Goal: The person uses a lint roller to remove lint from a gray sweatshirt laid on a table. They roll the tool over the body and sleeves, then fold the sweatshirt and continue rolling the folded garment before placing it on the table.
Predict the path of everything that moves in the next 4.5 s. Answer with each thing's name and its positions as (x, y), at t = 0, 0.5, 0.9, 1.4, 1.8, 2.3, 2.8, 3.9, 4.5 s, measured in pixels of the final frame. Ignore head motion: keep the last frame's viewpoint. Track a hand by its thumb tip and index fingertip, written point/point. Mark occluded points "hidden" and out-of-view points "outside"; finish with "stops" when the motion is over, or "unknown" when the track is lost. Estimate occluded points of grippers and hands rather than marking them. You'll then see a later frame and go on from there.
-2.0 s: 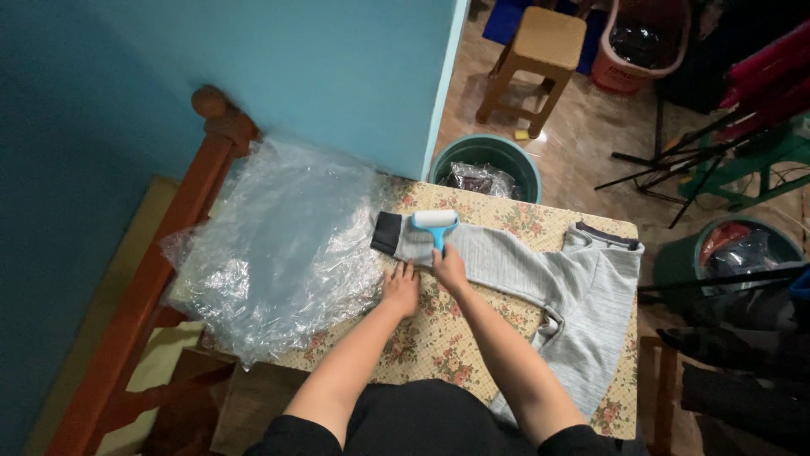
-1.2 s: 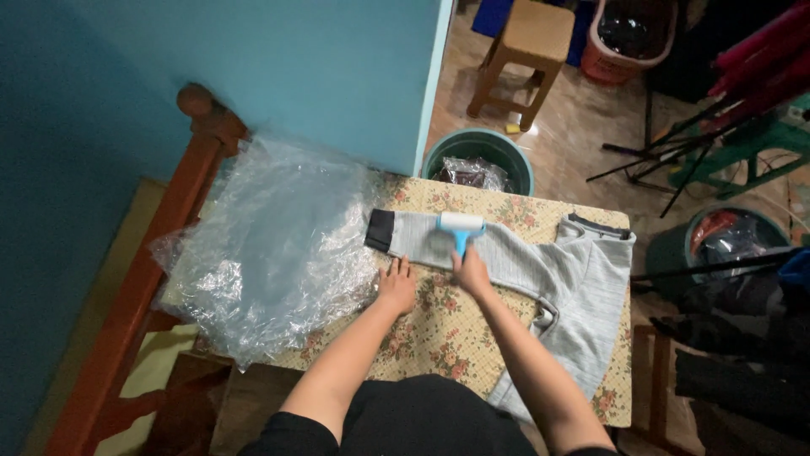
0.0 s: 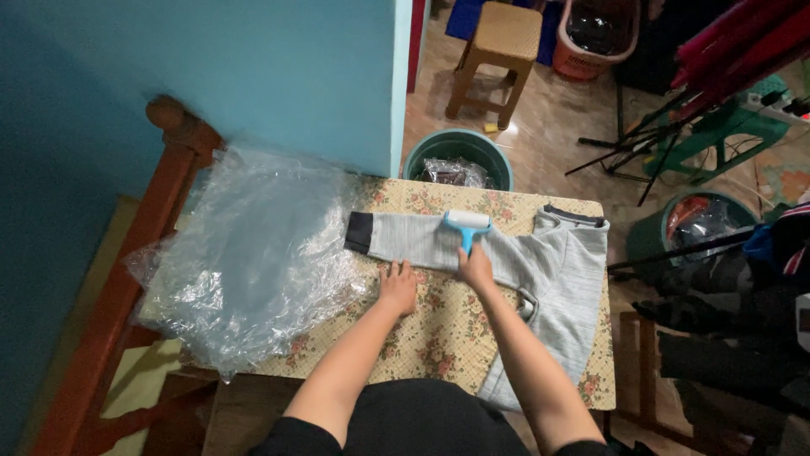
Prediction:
blue and white lint roller: (467, 229) (473, 233) (477, 261) (586, 289) (558, 293) (469, 263) (466, 259) (531, 280) (532, 282)
gray sweatshirt with dark cuffs: (547, 281) (547, 281) (547, 281) (547, 281) (537, 283) (454, 277) (424, 279) (432, 280) (441, 283)
left hand: (410, 298)/(410, 273) (411, 294)/(405, 279) (409, 298)/(400, 283) (397, 311)/(403, 290) (431, 340)/(426, 333) (447, 317)/(427, 296) (395, 300)/(393, 300) (388, 276)/(378, 271) (419, 247)/(415, 236)
right hand: (459, 248)/(467, 251) (462, 252)/(471, 254) (469, 286)/(474, 288) (573, 309)/(579, 314) (534, 316)/(548, 315) (449, 293)/(461, 283) (445, 288)/(458, 280) (507, 296)/(520, 304) (522, 289)/(527, 296)

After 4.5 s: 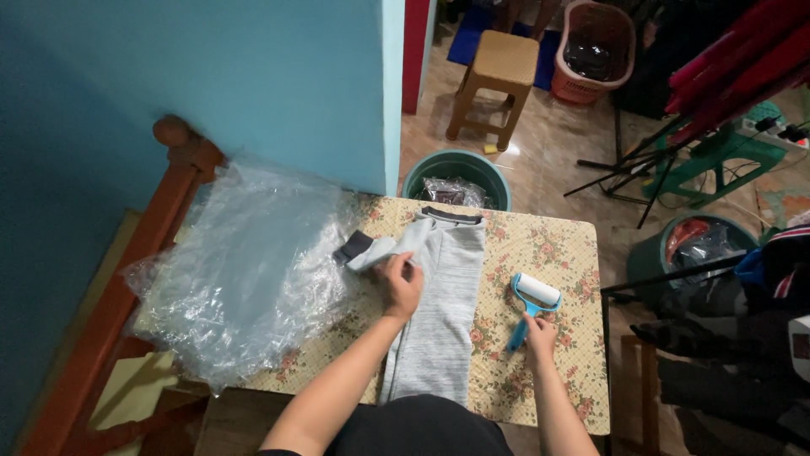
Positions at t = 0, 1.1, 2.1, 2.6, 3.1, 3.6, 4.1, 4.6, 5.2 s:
blue and white lint roller: (533, 303) (542, 279) stops
left hand: (418, 266)/(414, 254) (422, 337)/(418, 327) (426, 325)/(425, 331) (432, 339)/(429, 342) (436, 349)/(433, 350) (429, 366)/(424, 364) (421, 360)/(419, 359) (423, 343)/(418, 345) (422, 302)/(416, 302)
right hand: (522, 310)/(528, 317) (465, 327)/(461, 323) (473, 334)/(479, 337) (458, 372)/(470, 347) (464, 363)/(458, 360) (462, 386)/(471, 389) (460, 370)/(476, 375) (454, 354)/(467, 347) (463, 304)/(479, 289)

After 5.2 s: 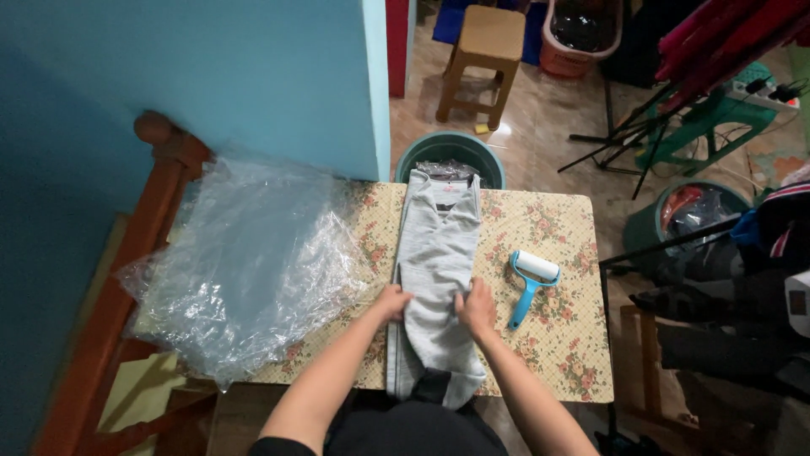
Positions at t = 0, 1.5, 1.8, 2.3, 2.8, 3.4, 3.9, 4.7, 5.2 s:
blue and white lint roller: (533, 277) (533, 277) (533, 277) (533, 277) (533, 277) (533, 277) (524, 259) (446, 214) (435, 242)
gray sweatshirt with dark cuffs: (437, 281) (437, 276) (439, 276) (438, 273) (436, 269) (432, 263) stops
left hand: (418, 296)/(412, 295) (427, 354)/(424, 349) (427, 356)/(430, 353) (416, 362)/(411, 363) (407, 309)/(408, 303) (398, 305)/(403, 301) (410, 320)/(409, 272) (408, 331)/(404, 273) (407, 333)/(404, 273)
right hand: (458, 296)/(473, 280) (446, 365)/(446, 360) (451, 380)/(446, 364) (465, 394)/(474, 388) (451, 352)/(456, 341) (483, 315)/(503, 295) (505, 284)/(539, 279) (444, 255)/(453, 255) (432, 294)/(440, 287)

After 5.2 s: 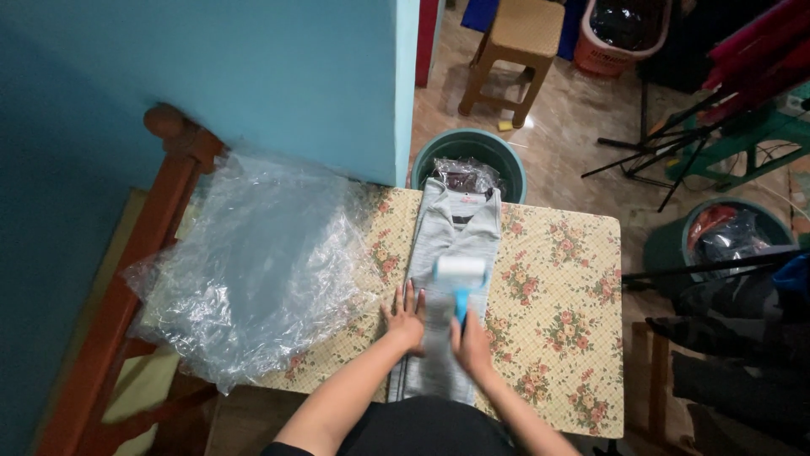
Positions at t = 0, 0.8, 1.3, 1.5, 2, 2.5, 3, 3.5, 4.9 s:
blue and white lint roller: (461, 280) (468, 251) (441, 219) (443, 216) (464, 279) (527, 268) (537, 325) (537, 325) (452, 325)
gray sweatshirt with dark cuffs: (447, 291) (447, 291) (447, 291) (447, 291) (447, 291) (447, 291) (456, 309) (446, 312) (446, 306)
left hand: (421, 358)/(421, 294) (421, 357)/(422, 292) (424, 356)/(423, 293) (423, 359)/(422, 293) (428, 358)/(423, 292) (416, 361)/(408, 324) (407, 368)/(404, 355) (411, 340)/(410, 331) (432, 373)/(431, 331)
right hand: (450, 320)/(458, 312) (454, 284)/(462, 281) (434, 243)/(443, 243) (435, 239)/(445, 232) (463, 312)/(466, 303) (518, 295)/(521, 289) (468, 373)/(487, 347) (468, 334)/(479, 313) (448, 356)/(456, 347)

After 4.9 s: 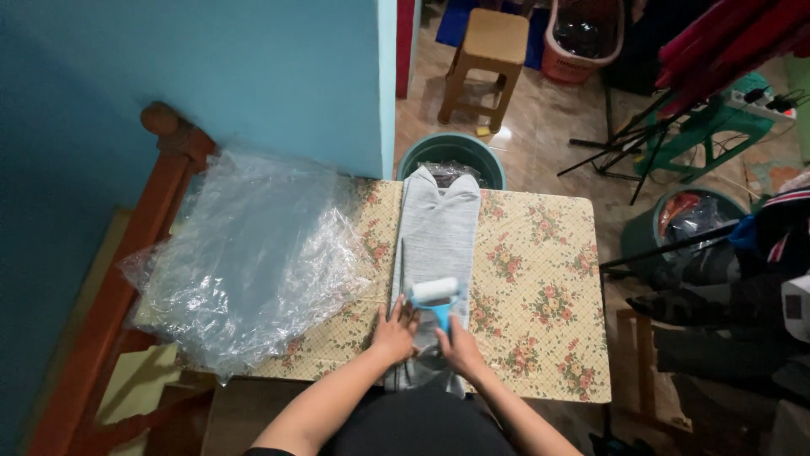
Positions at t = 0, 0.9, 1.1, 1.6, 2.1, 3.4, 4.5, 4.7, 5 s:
blue and white lint roller: (438, 300) (415, 272) (440, 227) (415, 281) (507, 264) (515, 278) stops
left hand: (421, 349)/(419, 309) (420, 341)/(426, 323) (420, 339)/(425, 331) (413, 347)/(425, 330) (410, 365)/(411, 328) (407, 288)/(396, 278) (406, 288)/(387, 276) (417, 316)/(390, 286) (413, 325)/(406, 288)
right hand: (436, 330)/(443, 323) (416, 306)/(423, 302) (436, 254)/(444, 253) (423, 317)/(429, 313) (502, 288)/(506, 293) (457, 267)/(462, 264) (447, 274)/(465, 264) (450, 288)/(461, 291) (446, 308)/(452, 301)

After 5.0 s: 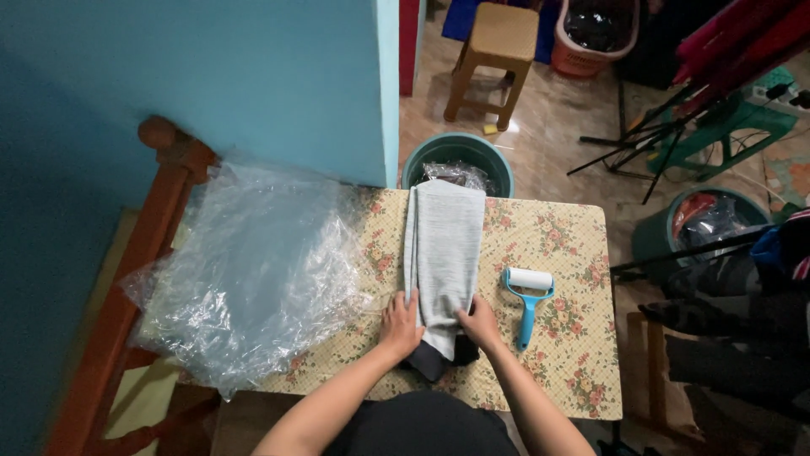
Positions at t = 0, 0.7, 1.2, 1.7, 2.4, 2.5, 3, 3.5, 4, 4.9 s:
blue and white lint roller: (529, 291) (529, 291) (529, 291) (529, 291) (505, 281) (475, 284) (436, 220) (419, 256) (407, 215) (408, 242)
left hand: (422, 327)/(415, 290) (436, 324)/(432, 309) (435, 307)/(422, 314) (425, 330)/(430, 316) (426, 332)/(424, 302) stops
right hand: (455, 310)/(461, 303) (459, 317)/(461, 317) (446, 339)/(442, 324) (453, 344)/(461, 318) (500, 295)/(522, 278) (475, 303)/(495, 284) (443, 243)/(453, 255) (437, 298)/(437, 292) (420, 264)/(423, 267) (422, 294)/(426, 293)

